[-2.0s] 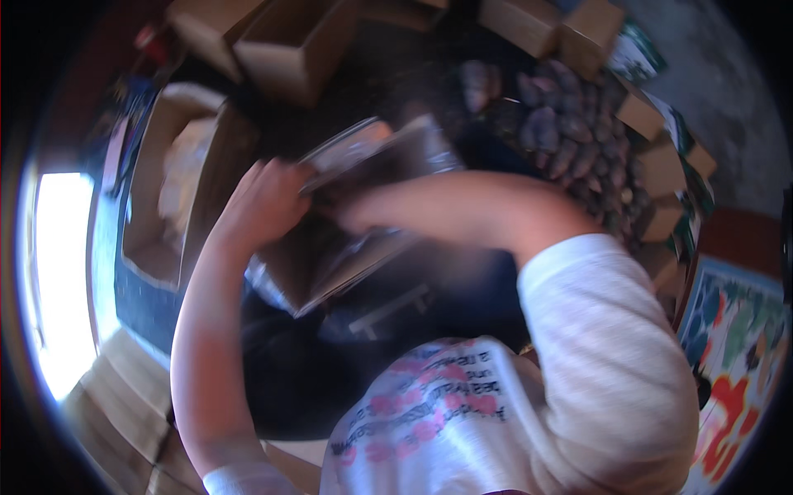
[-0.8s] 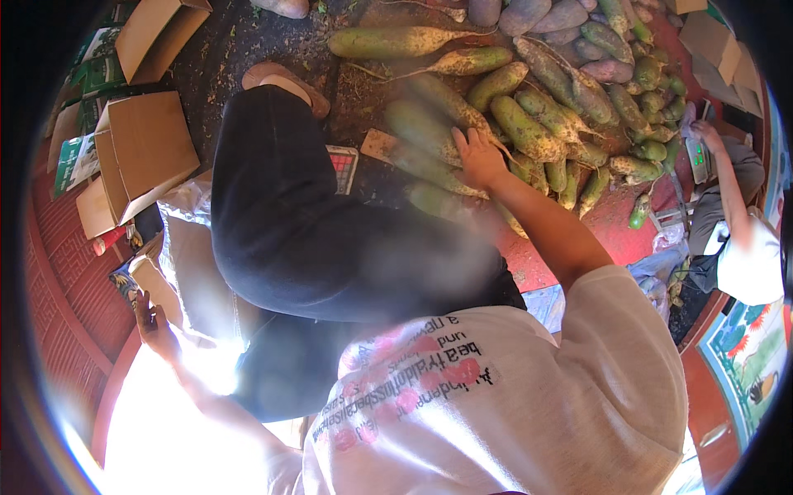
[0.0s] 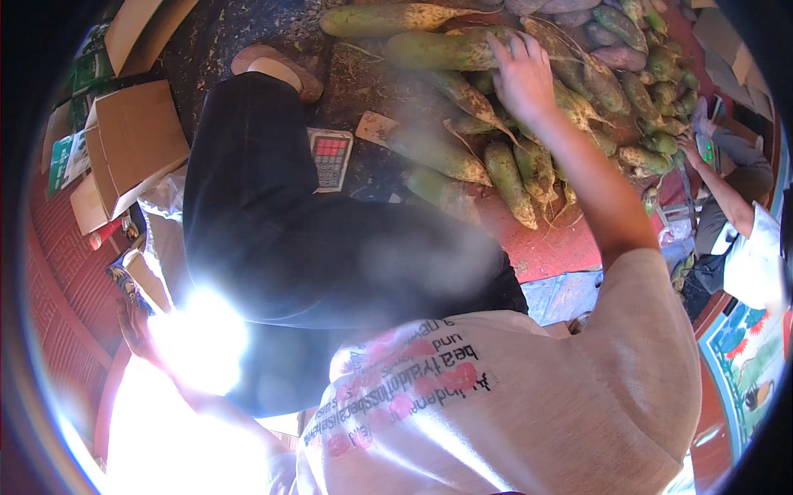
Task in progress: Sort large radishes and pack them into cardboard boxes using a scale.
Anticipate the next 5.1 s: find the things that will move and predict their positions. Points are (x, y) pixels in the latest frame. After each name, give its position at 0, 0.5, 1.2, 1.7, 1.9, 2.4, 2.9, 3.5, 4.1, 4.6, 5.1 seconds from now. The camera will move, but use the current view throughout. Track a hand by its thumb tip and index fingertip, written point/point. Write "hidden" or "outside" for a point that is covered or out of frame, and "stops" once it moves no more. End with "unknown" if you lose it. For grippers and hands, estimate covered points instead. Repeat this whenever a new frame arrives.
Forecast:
plastic-lined cardboard box: (167, 241) (167, 241) (167, 241) (167, 241) (167, 241) (167, 241) (201, 263) (213, 278) (214, 273) (218, 277) (226, 307)
long green radish with muddy root: (436, 152) (417, 148) hidden hidden hidden outside hidden (179, 351) (187, 311) (176, 339) (142, 376)
left hand: (143, 311)/(131, 297) (126, 311)/(113, 297) (598, 71)/outside unknown
right hand: (492, 86)/(480, 47) (453, 171)/(441, 127) (508, 151)/(595, 29) (590, 260)/(628, 77) (651, 271)/(566, 130) (708, 15)/outside unknown

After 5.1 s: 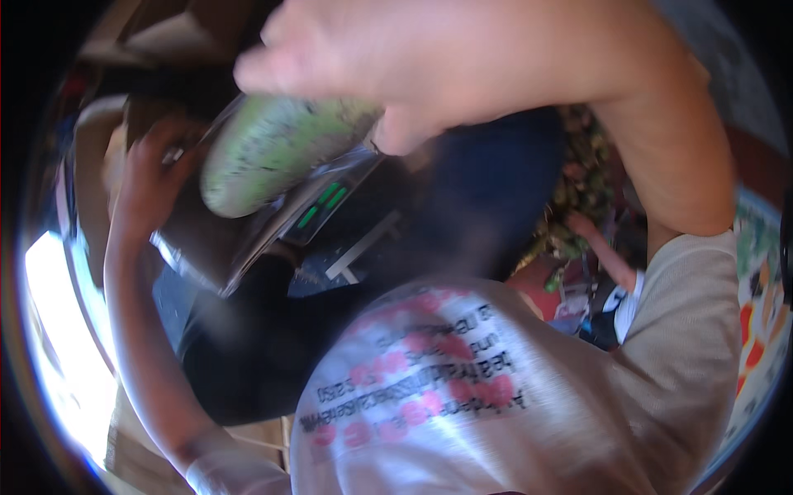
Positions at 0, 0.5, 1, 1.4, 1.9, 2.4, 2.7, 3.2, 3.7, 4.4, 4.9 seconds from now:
plastic-lined cardboard box: (248, 223) (258, 144) (281, 149) (281, 149) (281, 149) (281, 149) (281, 149) (281, 149) (281, 149) (244, 190) (254, 189)
long green radish with muddy root: (285, 146) (593, 164) (504, 174) (501, 193) stops
short stout green radish: hidden hidden (529, 223) (529, 223) (573, 211) (589, 183) (575, 173) (617, 169) hidden (247, 141) (315, 138)
left hand: (196, 147)/(196, 124) (176, 135)/(178, 118) (184, 102)/(162, 62) outside (624, 188)/(596, 158) (605, 137)/(588, 136) (568, 132)/(560, 135) (572, 133)/(549, 119) unknown
right hand: (420, 108)/(317, 51) (559, 187)/(567, 147) (473, 211)/(480, 184) (495, 232)/(517, 224) (591, 216)/(564, 206) (607, 186)/(610, 167) (575, 200)/(581, 161) (631, 174)/(602, 155) unknown

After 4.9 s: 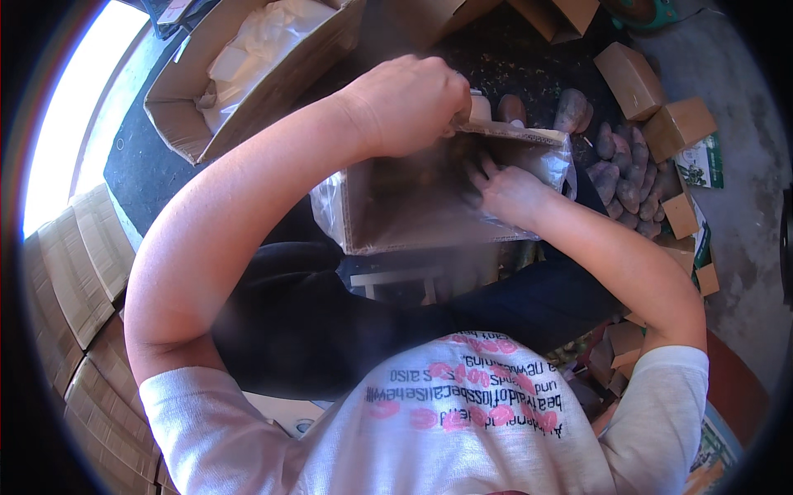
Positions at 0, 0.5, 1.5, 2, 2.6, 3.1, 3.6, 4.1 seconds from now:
plastic-lined cardboard box: (440, 188) (463, 195) (442, 176) (499, 184) (510, 190) (508, 165) (496, 177) (511, 198)
long green radish with muddy root: (536, 301) (536, 301) (536, 301) (536, 301) (536, 301) (532, 276) (529, 249) (628, 307)
left hand: (438, 127)/(447, 117) (492, 165)/(506, 139) (462, 260)/(482, 239) (474, 243)/(496, 231) (464, 236)/(478, 227) (465, 241)/(469, 226) (455, 235)/(465, 223) (466, 240)/(475, 231)
right hand: (491, 200)/(476, 191) (499, 193)/(478, 187) (494, 188)/(484, 172) (608, 207)/(599, 190) (542, 330)/(547, 323) (496, 293)/(516, 279) (494, 276)/(503, 258) (618, 295)/(598, 282)

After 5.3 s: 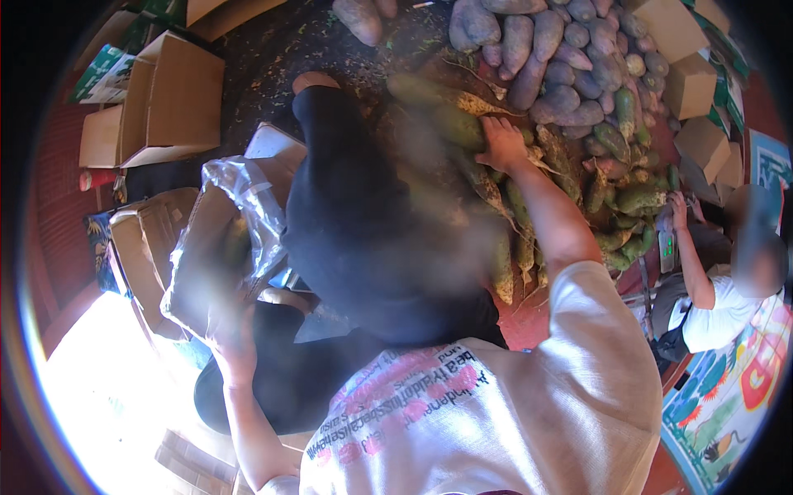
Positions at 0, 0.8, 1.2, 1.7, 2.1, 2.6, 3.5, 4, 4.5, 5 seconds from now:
plastic-lined cardboard box: (229, 245) (233, 341) (233, 341) (233, 341) (185, 345) (203, 307) (203, 310) (200, 306) (203, 305) (206, 300)
thick green radish with tapered root: (456, 126) (566, 154) (566, 177) (584, 101) (147, 227) (245, 272) (265, 240) (259, 225) (254, 230) (246, 236)
left hand: (247, 307)/(240, 290) (517, 67)/(496, 33) (538, 73)/(519, 65) (106, 88)/(100, 57) (168, 287)/(151, 263) (178, 290)/(173, 276) (181, 296)/(176, 280) (180, 293)/(176, 281) stops
right hand: (482, 156)/(487, 117) (624, 173)/(545, 165) (615, 196)/(547, 172) (571, 135)/(574, 69) (152, 334)/(109, 251) (241, 298)/(230, 269) (257, 252)/(232, 255) (259, 261)/(235, 252) (259, 271)/(229, 256) (228, 261)/(212, 255)

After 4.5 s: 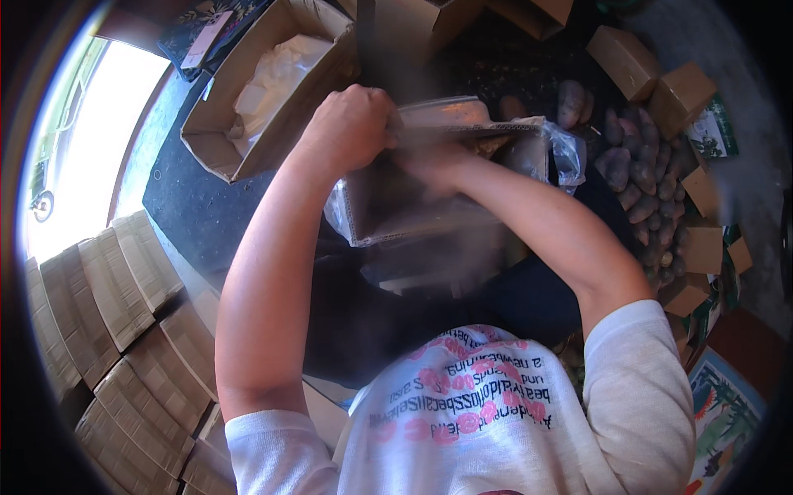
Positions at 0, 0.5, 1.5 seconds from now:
plastic-lined cardboard box: (446, 182) (438, 179) (547, 225)
thick green radish with tapered root: (434, 161) (432, 159) (453, 165)
left hand: (389, 138)/(392, 122) (385, 131)/(388, 117) (409, 190)/(420, 165)
right hand: (431, 197)/(402, 156) (417, 162)/(401, 141) (630, 325)/(633, 320)

